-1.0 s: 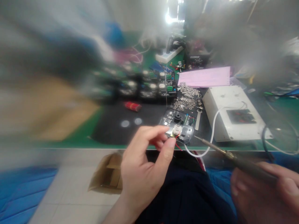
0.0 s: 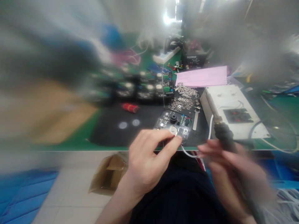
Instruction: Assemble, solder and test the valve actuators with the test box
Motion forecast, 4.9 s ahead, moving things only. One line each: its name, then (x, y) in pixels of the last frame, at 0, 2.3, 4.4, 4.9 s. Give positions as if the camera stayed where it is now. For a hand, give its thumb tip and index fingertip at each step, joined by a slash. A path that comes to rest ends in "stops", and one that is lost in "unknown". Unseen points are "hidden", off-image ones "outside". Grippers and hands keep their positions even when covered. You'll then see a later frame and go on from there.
soldering iron with black handle: (227, 142) (229, 169) (239, 148) (213, 133)
left hand: (172, 143)/(182, 140) (173, 141)/(172, 139) stops
right hand: (207, 169)/(218, 157) (266, 181)/(245, 175) (258, 183)/(258, 161) (205, 151)/(201, 137)

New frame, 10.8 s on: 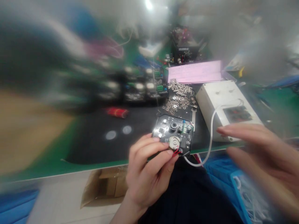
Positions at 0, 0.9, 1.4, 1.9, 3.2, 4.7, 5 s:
left hand: (169, 154)/(171, 155) (176, 157)/(183, 156) (178, 152)/(184, 156) (176, 152)/(160, 146) (177, 146)/(163, 134) (178, 150)/(158, 123) (185, 160)/(159, 117)
right hand: (223, 151)/(221, 136) (188, 146)/(187, 135) (187, 138)/(188, 138) (184, 146)/(186, 138) (254, 85)/(255, 82) (231, 93)/(232, 89) (232, 89)/(231, 89)

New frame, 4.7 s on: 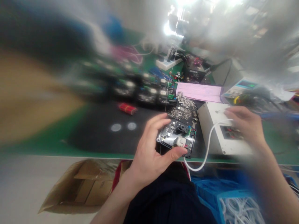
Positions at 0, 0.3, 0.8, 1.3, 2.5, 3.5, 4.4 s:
valve actuator with circuit board and white cable: (178, 136) (178, 137) (178, 137) (178, 137) (172, 115) (180, 140) (183, 134)
left hand: (182, 150)/(170, 123) (187, 160)/(170, 118) (187, 160)/(169, 117) (186, 160)/(170, 118) (179, 114)/(168, 104) (188, 147)/(168, 129) (182, 151)/(179, 116)

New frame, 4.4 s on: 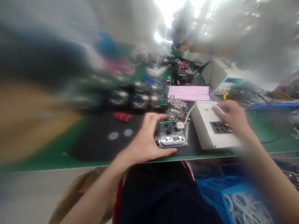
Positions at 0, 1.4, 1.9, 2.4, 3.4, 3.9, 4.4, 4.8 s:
valve actuator with circuit board and white cable: (173, 134) (167, 119) (169, 123) stops
left hand: (174, 150)/(168, 117) (178, 117)/(166, 111) (175, 121)/(166, 116) stops

